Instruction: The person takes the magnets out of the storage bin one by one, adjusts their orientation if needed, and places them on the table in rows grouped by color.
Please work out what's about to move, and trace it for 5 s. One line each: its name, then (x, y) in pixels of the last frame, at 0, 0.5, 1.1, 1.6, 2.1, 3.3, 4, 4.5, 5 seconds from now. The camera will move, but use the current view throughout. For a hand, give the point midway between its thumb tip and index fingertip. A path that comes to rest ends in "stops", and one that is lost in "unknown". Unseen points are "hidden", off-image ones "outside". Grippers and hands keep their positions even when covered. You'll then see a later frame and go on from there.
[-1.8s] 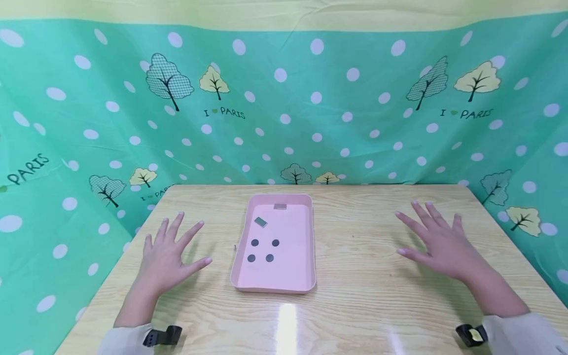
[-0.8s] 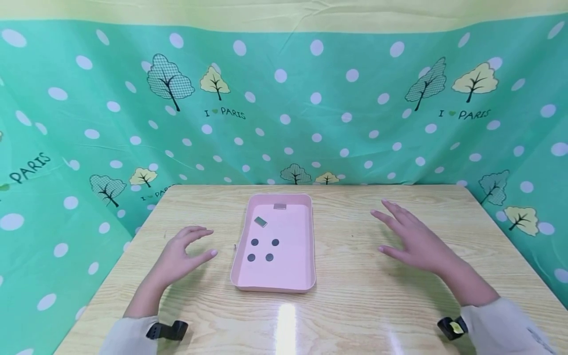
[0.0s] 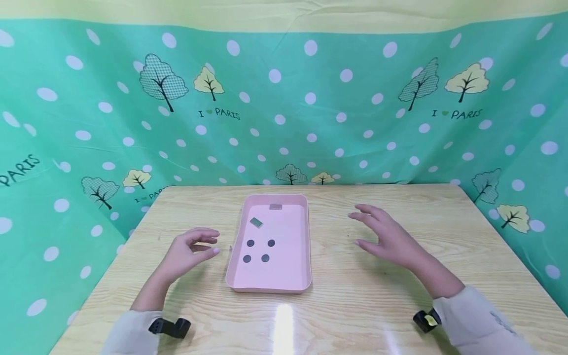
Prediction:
left hand: (213, 244) (218, 244) (220, 242) (227, 242) (230, 245) stops
right hand: (352, 231) (335, 233) (314, 235) (302, 237) (291, 233) (278, 230) (272, 228) (264, 235) (268, 245)

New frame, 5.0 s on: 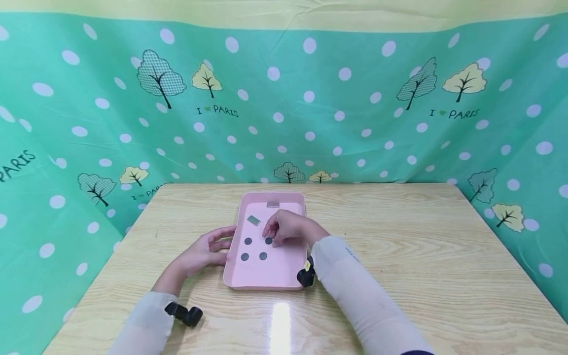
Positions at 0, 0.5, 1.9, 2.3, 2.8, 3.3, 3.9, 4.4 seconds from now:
round dark gray magnet: (268, 241) (268, 241) (273, 231) (277, 229) (283, 225) (288, 222) (300, 222) (312, 223)
right hand: (265, 243) (266, 244) (271, 235) (274, 232) (281, 228) (286, 224) (297, 224) (309, 226)

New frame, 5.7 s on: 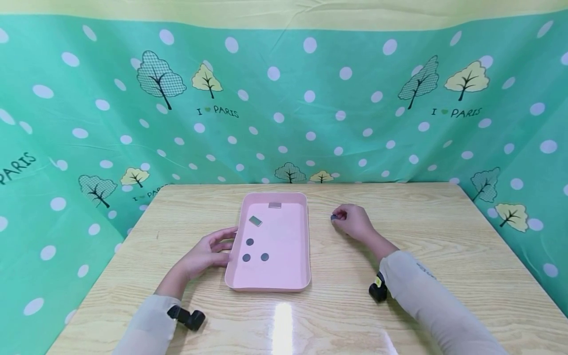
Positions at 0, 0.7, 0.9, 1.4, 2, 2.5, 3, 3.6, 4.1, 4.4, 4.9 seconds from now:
right hand: (331, 219) (333, 221) (333, 221) (331, 215) (320, 212) (307, 213) (293, 211) (280, 215) (267, 220) (262, 223) (254, 235)

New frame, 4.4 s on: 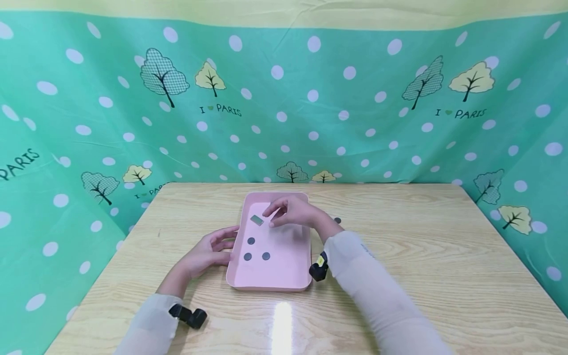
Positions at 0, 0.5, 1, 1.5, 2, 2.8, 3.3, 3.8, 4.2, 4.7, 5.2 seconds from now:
round dark gray magnet: (266, 256) (266, 256) (266, 256) (267, 256) (264, 250) (267, 232) (274, 225) (288, 221) (302, 218) (316, 215) (332, 213)
right hand: (263, 222) (256, 235) (262, 254) (264, 257) (262, 252) (265, 235) (271, 227) (285, 223) (299, 221) (314, 218) (329, 215)

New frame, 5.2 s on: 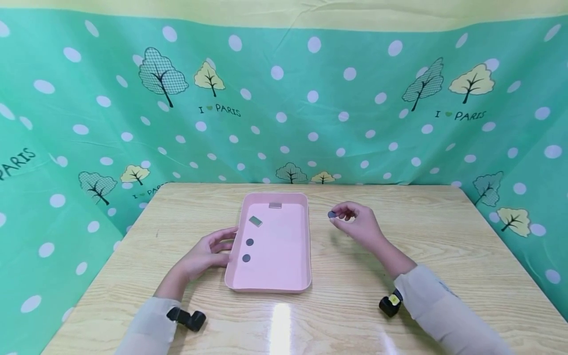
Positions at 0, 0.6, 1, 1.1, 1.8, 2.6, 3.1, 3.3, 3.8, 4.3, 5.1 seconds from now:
round dark gray magnet: (332, 214) (341, 214) (349, 214) (351, 214) (358, 216) (355, 222) stops
right hand: (329, 217) (339, 216) (346, 216) (348, 216) (357, 218) (354, 224) (354, 224) (354, 220) (348, 217) (334, 219) (309, 222)

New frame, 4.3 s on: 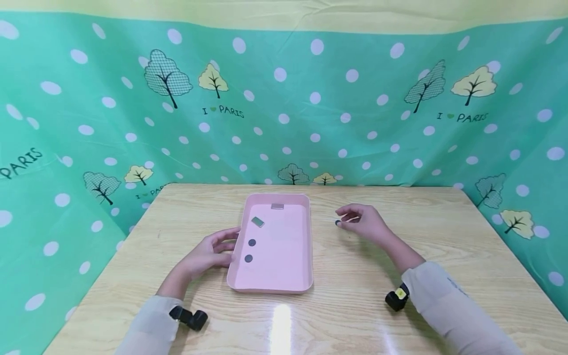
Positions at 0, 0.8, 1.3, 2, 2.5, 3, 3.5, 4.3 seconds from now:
right hand: (336, 220) (311, 223) (294, 226) (273, 225) (260, 233) (256, 236) (252, 241) (251, 247)

